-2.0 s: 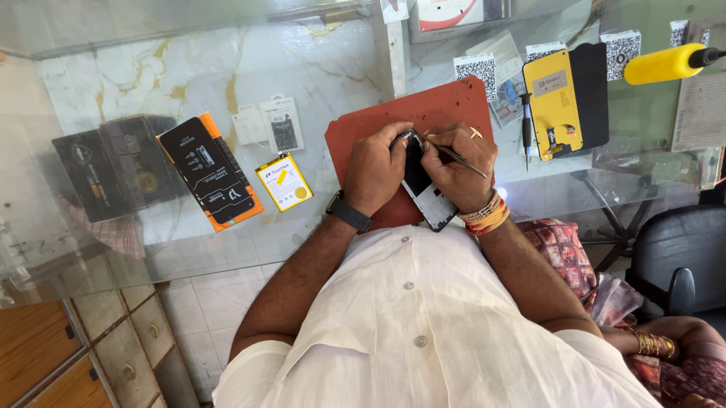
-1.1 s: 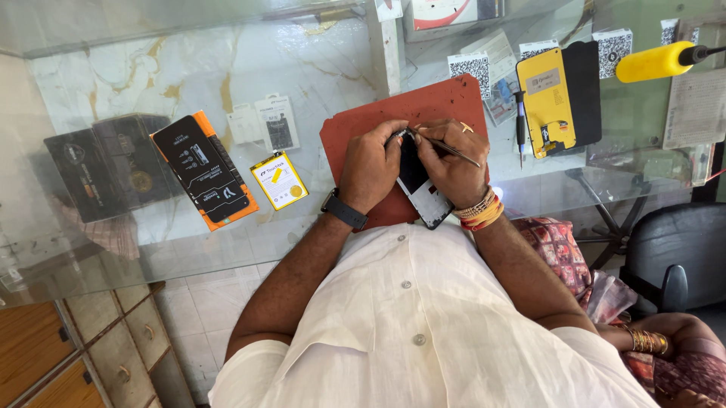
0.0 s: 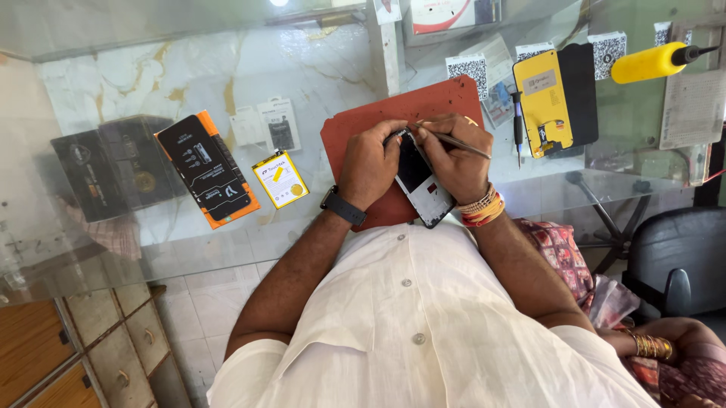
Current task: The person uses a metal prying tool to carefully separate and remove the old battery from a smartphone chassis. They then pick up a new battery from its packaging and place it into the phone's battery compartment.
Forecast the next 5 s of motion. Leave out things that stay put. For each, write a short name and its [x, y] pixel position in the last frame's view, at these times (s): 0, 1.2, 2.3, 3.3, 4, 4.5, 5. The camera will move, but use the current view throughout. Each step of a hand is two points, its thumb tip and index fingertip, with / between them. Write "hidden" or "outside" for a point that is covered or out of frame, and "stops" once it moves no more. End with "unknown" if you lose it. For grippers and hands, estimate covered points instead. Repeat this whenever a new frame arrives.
smartphone chassis: [419, 178] [439, 206] [449, 205] [421, 180] [395, 205] [386, 211] [402, 197]
metal prying tool: [454, 142] [426, 171] [520, 167] [486, 139] [440, 244] [442, 242] [433, 213]
left hand: [398, 137]/[404, 122] [423, 171]/[436, 153] [425, 173]/[434, 155] [389, 164]/[383, 164] [367, 201]/[379, 184] [360, 204]/[377, 189] [380, 189]/[396, 174]
right hand: [424, 131]/[427, 127] [437, 167]/[453, 157] [502, 173]/[503, 181] [479, 147]/[473, 144] [436, 220]/[437, 226] [428, 237]/[438, 210] [417, 197]/[424, 192]

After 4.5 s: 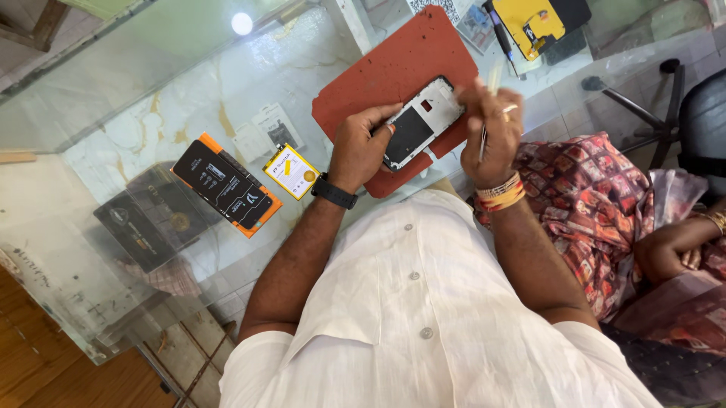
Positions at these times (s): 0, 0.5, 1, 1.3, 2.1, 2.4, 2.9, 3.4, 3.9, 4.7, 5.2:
smartphone chassis: [419, 124] [429, 104] [432, 121] [427, 124] [421, 120] stops
metal prying tool: [488, 116] [468, 98] [464, 118] [456, 126] [445, 121] [447, 121] [448, 117] [458, 110] [461, 105] [454, 116] [454, 113]
left hand: [391, 126]/[401, 106] [405, 104]/[415, 84] [408, 123]/[419, 103] [400, 128]/[412, 108] [396, 124]/[410, 102] stops
right hand: [471, 117]/[472, 83] [446, 89]/[451, 78] [439, 109]/[446, 106] [431, 118]/[438, 114] [423, 113]/[429, 109] [424, 112]/[430, 109] [427, 107]/[432, 104] [436, 99]/[442, 96] [439, 95]/[444, 93] [433, 104]/[437, 101] [430, 105]/[436, 103]

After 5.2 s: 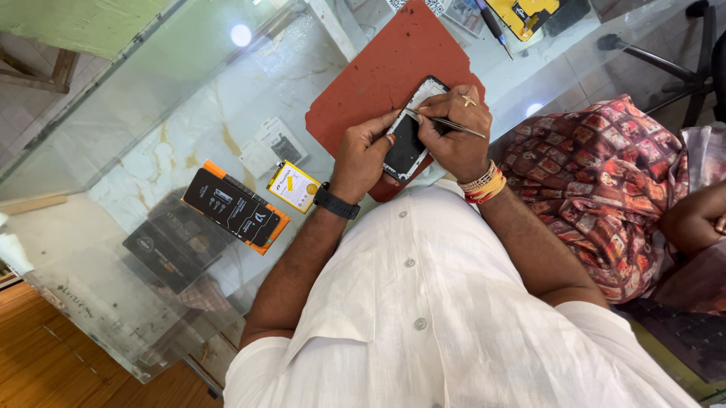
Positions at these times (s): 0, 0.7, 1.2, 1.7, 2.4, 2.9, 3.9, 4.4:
metal prying tool: [446, 124] [448, 120] [449, 99] [432, 88] [428, 93] [436, 92] [443, 88] [440, 84]
right hand: [419, 118]/[425, 116] [421, 113]/[428, 111] [424, 104]/[425, 99] [411, 104]/[415, 100] [409, 103]/[414, 103] [412, 102]/[417, 98] [413, 99]/[419, 98] [409, 94]/[423, 94]

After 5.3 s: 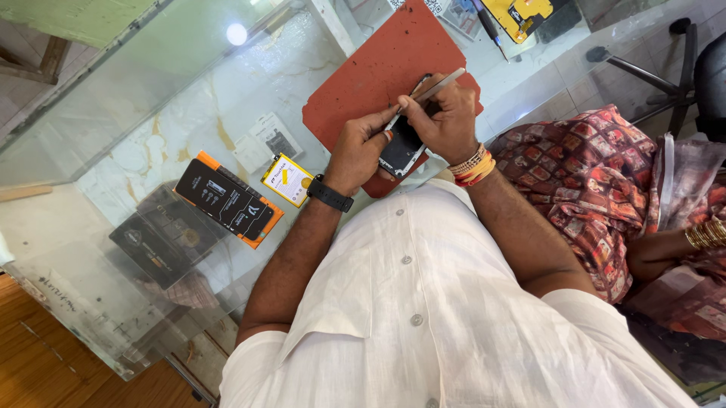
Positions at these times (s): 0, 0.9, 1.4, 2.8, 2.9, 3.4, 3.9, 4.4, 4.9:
smartphone chassis: [408, 128] [412, 129] [414, 135] [468, 95] [466, 96] [465, 104] stops
metal prying tool: [434, 90] [449, 73] [473, 97] [511, 65] [509, 66] [511, 75] [513, 75] [516, 66] [518, 64]
left hand: [388, 132]/[403, 105] [390, 136]/[405, 109] [396, 136]/[401, 116] [449, 78]/[455, 70] [447, 80]/[453, 72] [448, 87]/[452, 76] stops
right hand: [401, 93]/[415, 98] [418, 71]/[431, 83] [436, 96]/[445, 94] [484, 68]/[486, 61] [481, 70]/[484, 62] [482, 77]/[484, 71] [488, 75]/[488, 69] [491, 67]/[491, 64] [491, 64]/[493, 61]

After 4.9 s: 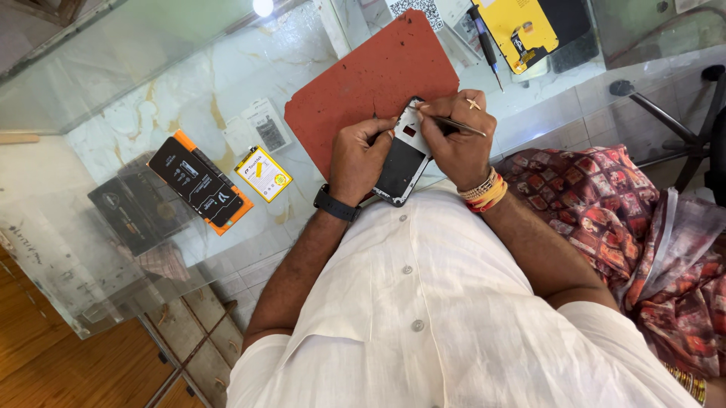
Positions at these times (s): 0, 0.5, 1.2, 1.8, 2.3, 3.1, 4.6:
smartphone chassis: [406, 151] [406, 150] [404, 149] [404, 152] [404, 152] [386, 125] [375, 125]
metal prying tool: [449, 122] [446, 122] [437, 87] [442, 106] [483, 86] hidden [422, 86]
left hand: [390, 133]/[397, 121] [390, 132]/[400, 118] [389, 130]/[397, 119] [390, 133]/[398, 125] [394, 129]/[397, 122] [373, 100]/[383, 77] [368, 100]/[381, 72]
right hand: [424, 117]/[423, 115] [414, 125]/[419, 120] [405, 100]/[415, 104] [406, 105]/[422, 115] [441, 85]/[450, 92] [436, 93]/[444, 88] [398, 85]/[398, 77]

